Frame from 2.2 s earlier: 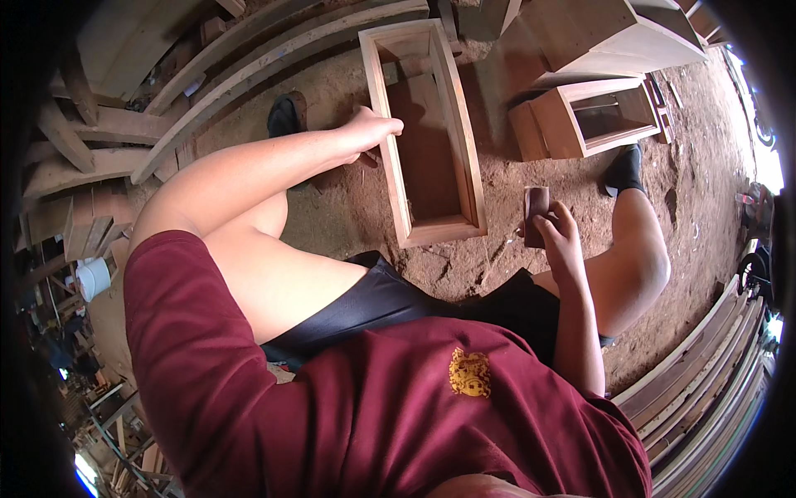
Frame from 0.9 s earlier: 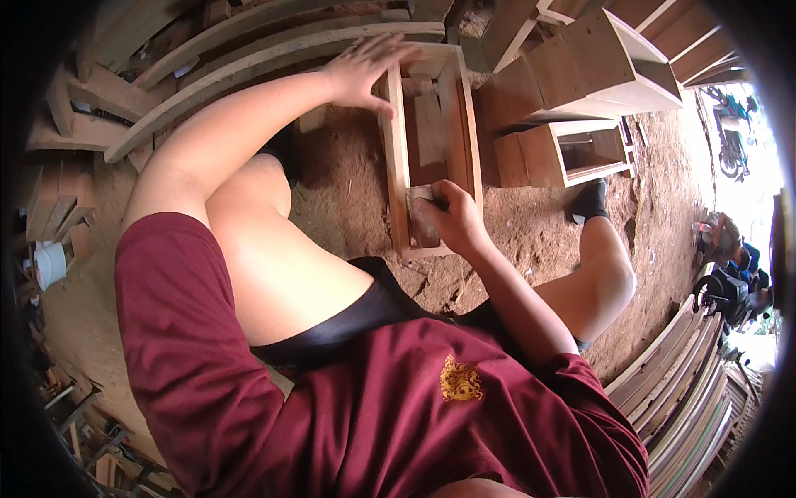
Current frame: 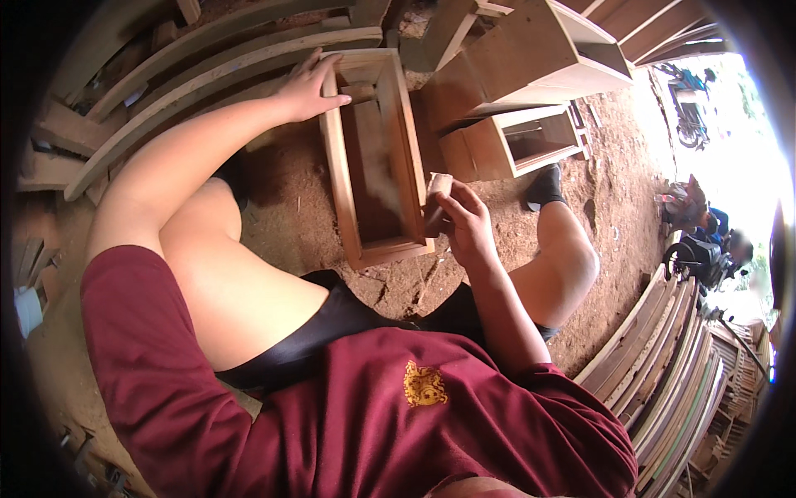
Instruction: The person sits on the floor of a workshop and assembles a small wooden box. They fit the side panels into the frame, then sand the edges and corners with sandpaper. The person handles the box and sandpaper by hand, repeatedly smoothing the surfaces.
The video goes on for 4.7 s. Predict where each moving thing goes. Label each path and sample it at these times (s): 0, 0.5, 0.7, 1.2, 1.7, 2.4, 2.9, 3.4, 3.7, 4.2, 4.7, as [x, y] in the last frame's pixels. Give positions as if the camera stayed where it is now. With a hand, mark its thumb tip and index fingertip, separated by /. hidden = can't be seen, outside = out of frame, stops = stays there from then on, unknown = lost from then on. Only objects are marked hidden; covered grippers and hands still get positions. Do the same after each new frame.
folded brown sandpaper: [437, 203] [444, 188] [441, 185] [445, 195] [427, 171] [418, 160] [410, 130] [396, 84] [394, 77] hidden hidden
left hand: [346, 101]/[337, 52] [355, 88]/[347, 44] [356, 87]/[349, 47] [355, 90]/[350, 47] [354, 92]/[353, 50] [363, 91]/[351, 48] [358, 81]/[346, 51] stops
right hand: [443, 193]/[441, 180] [432, 196]/[443, 187] [426, 197]/[452, 181] [453, 182]/[448, 173] [428, 161]/[437, 144] [419, 163]/[424, 135] [407, 124]/[423, 104] [395, 68]/[398, 67] [395, 59]/[398, 59] [383, 44]/[392, 61] [379, 32]/[394, 53]

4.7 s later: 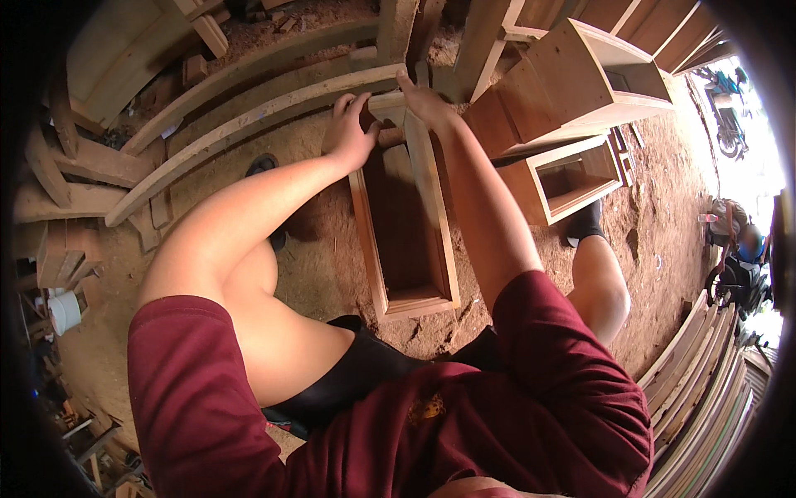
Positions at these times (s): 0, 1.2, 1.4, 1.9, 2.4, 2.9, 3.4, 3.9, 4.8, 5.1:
long open wooden box: [403, 205] [390, 203] [386, 203] [395, 202] [397, 199] [400, 201] stops
folded brown sandpaper: hidden hidden hidden hidden [452, 272] [491, 290] [457, 236] [455, 233] [440, 202] [429, 158]
left hand: [375, 123]/[367, 93] [355, 120]/[334, 100] [345, 125]/[331, 109] [358, 119]/[341, 109] [359, 116]/[332, 106] [356, 117]/[331, 105] [357, 122]/[332, 111] [356, 122]/[335, 109] [358, 125]/[343, 106] [359, 123]/[347, 105]
right hand: [396, 71]/[418, 88] [409, 98]/[413, 109] [397, 156]/[419, 155] [423, 139]/[426, 141] [427, 278]/[457, 245] [485, 291]/[486, 268] [450, 237]/[459, 216] [446, 234]/[453, 214] [413, 230]/[439, 180] [401, 192]/[431, 147]

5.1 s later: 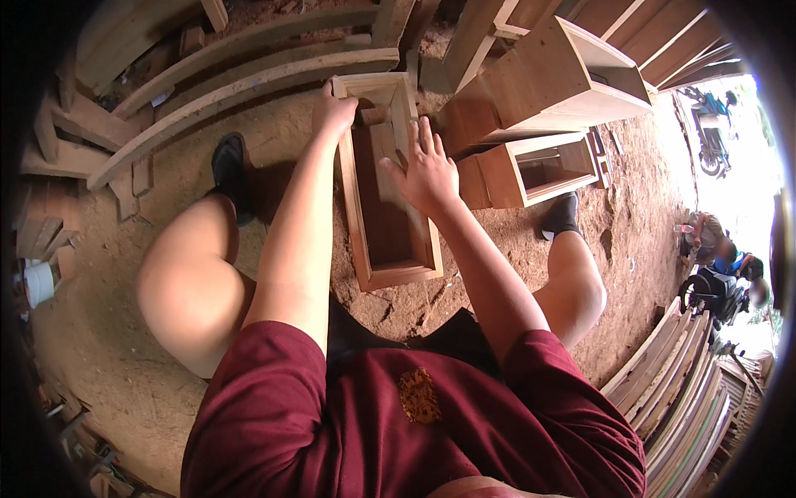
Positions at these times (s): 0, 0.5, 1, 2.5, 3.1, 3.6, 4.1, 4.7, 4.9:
folded brown sandpaper: [415, 134] [420, 135] [416, 128] [424, 150] [416, 124] [415, 117] [407, 111] [412, 100] [408, 83]
right hand: [385, 164]/[418, 125] [390, 157]/[424, 121] [385, 154]/[419, 117] [386, 183]/[425, 138] [382, 152]/[419, 111] [384, 142]/[418, 102] [374, 138]/[411, 96] [376, 125]/[418, 84] [375, 110]/[417, 74]

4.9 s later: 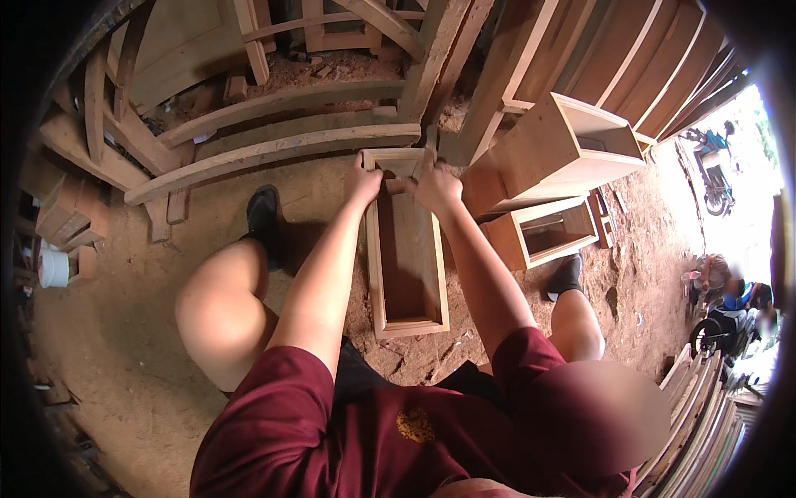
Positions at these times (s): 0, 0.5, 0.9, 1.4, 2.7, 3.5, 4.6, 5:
folded brown sandpaper: [429, 158] [427, 156] [442, 233] [439, 222] [446, 203] [450, 202] [440, 219] [439, 208]
right hand: [400, 180]/[437, 149] [399, 175]/[434, 144] [430, 247]/[440, 228] [419, 244]/[438, 212] [438, 225]/[439, 202] [439, 217]/[450, 190] [435, 235]/[437, 213] [432, 223]/[436, 201]

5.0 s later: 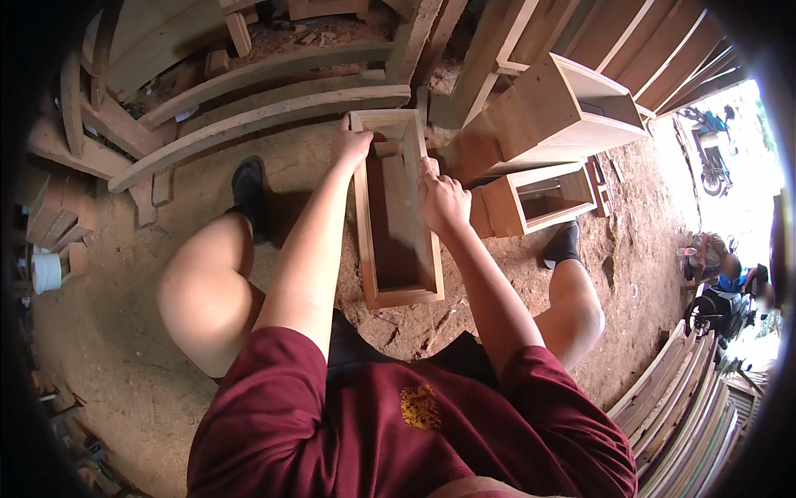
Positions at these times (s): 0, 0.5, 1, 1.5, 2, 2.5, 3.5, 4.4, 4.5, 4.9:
long open wooden box: [396, 208] [395, 210] [396, 211] [378, 214] [367, 209] [369, 200] [394, 209] stops
folded brown sandpaper: [430, 169] [432, 165] [426, 141] [413, 134] [407, 142] [410, 133] [427, 167] [425, 116] [432, 118] [430, 182]
left hand: [370, 132]/[360, 114] [367, 133]/[353, 114] [371, 135]/[358, 116] [357, 133]/[344, 114] [346, 134]/[331, 115] [347, 125]/[335, 106] [371, 134]/[361, 116] [367, 131]/[350, 109] [376, 133]/[368, 118] [367, 134]/[353, 115]
right hand: [424, 185]/[427, 162] [426, 181]/[428, 159] [417, 154]/[421, 139] [407, 156]/[418, 126] [398, 166]/[411, 139] [401, 160]/[412, 133] [417, 186]/[424, 158] [414, 118]/[429, 100] [419, 125]/[434, 104] [415, 200]/[428, 168]

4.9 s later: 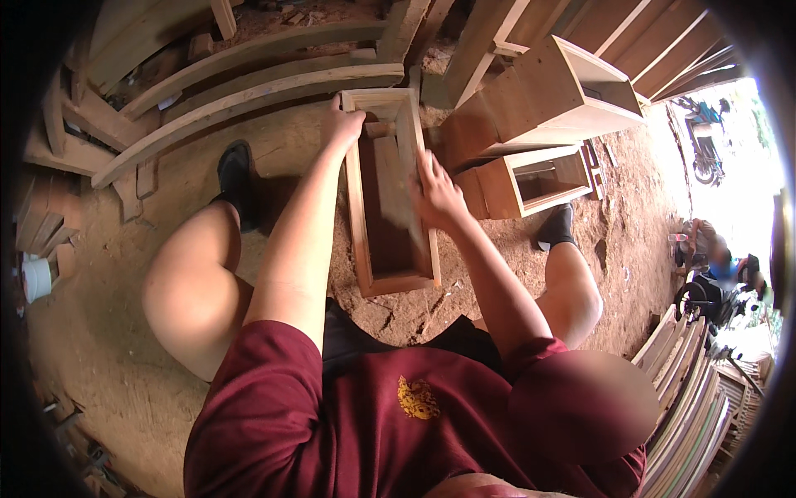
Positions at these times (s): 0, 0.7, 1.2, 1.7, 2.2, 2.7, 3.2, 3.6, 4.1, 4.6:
folded brown sandpaper: [425, 163] [419, 120] [429, 194] [417, 136] [421, 154] [426, 167] [437, 216] [438, 218] [438, 207] [430, 192]
right hand: [410, 182]/[424, 148] [403, 133]/[420, 106] [412, 216]/[428, 177] [402, 154]/[418, 123] [404, 174]/[420, 138] [414, 187]/[424, 150] [425, 235]/[431, 206] [427, 234]/[431, 211] [421, 232]/[434, 199] [417, 216]/[428, 184]

